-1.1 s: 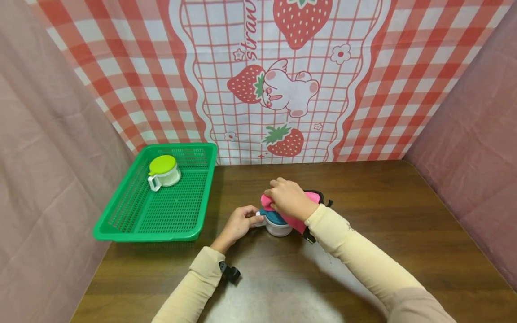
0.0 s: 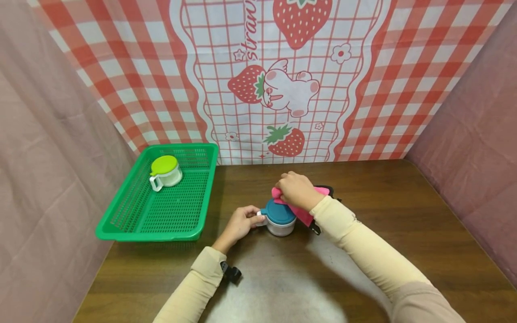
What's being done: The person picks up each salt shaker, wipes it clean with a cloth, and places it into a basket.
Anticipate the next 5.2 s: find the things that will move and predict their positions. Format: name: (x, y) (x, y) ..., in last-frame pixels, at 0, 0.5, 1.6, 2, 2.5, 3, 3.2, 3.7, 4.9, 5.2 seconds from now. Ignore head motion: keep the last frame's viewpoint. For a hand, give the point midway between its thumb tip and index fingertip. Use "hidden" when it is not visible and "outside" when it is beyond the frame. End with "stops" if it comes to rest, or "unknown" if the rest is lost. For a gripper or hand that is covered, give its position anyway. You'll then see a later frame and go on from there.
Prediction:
pink cloth: (301, 206) (307, 211) (315, 222) (316, 225) (313, 226) (312, 226) (309, 225) (301, 225) (291, 206) (291, 204)
right hand: (285, 195) (290, 196) (296, 203) (296, 205) (294, 208) (291, 210) (288, 212) (281, 212) (276, 198) (277, 193)

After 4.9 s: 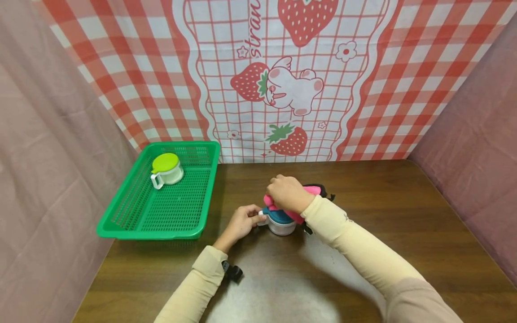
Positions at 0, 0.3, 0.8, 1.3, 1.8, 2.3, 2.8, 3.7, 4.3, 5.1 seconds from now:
pink cloth: (293, 205) (294, 203) (303, 204) (312, 210) (318, 220) (316, 224) (312, 225) (296, 223) (292, 211) (298, 207)
right hand: (278, 197) (280, 193) (291, 194) (298, 200) (303, 208) (301, 213) (296, 213) (278, 211) (277, 200) (283, 194)

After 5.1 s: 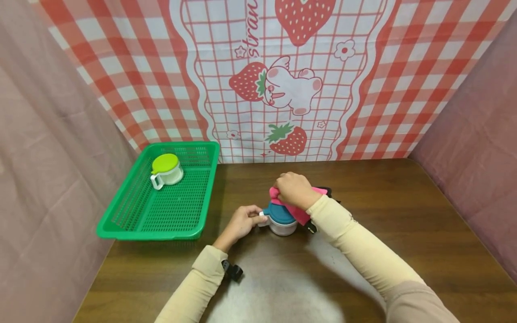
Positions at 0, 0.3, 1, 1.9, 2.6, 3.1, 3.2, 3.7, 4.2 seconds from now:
pink cloth: (297, 206) (302, 208) (311, 215) (314, 226) (306, 232) (299, 232) stops
right hand: (283, 194) (287, 194) (291, 197) (295, 207) (288, 214) (277, 216) (277, 217) (281, 214) (287, 214)

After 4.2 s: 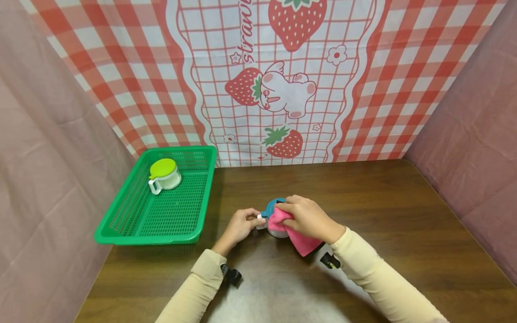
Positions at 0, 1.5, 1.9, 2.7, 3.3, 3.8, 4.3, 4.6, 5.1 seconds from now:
white salt shaker with blue lid: (275, 218) (279, 218) (278, 217) (275, 214) (273, 210) (268, 204) (260, 197) (255, 192) (237, 180)
pink cloth: (297, 232) (317, 229) (329, 231) (334, 232) (334, 231) (336, 233) stops
left hand: (270, 219) (270, 217) (267, 217) (264, 216) (262, 213) (256, 207) (248, 200) (242, 195) (226, 184)
right hand: (284, 216) (308, 209) (318, 211) (323, 212) (325, 211) stops

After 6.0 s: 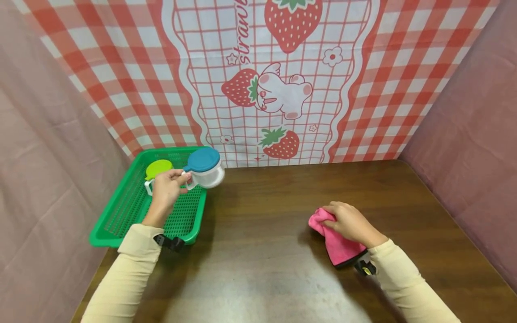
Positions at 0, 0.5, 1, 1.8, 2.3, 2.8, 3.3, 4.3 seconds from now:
white salt shaker with blue lid: (205, 167) (195, 162) (188, 157) (186, 163) (188, 167) (188, 170) stops
pink cloth: (336, 238) (336, 237) (338, 237) (342, 233) (347, 231) (348, 233) (346, 233) (347, 226)
left hand: (196, 171) (187, 167) (180, 161) (180, 166) (183, 171) (184, 174) stops
right hand: (325, 217) (324, 216) (327, 216) (330, 213) (338, 212) (340, 216) (335, 214) (340, 212)

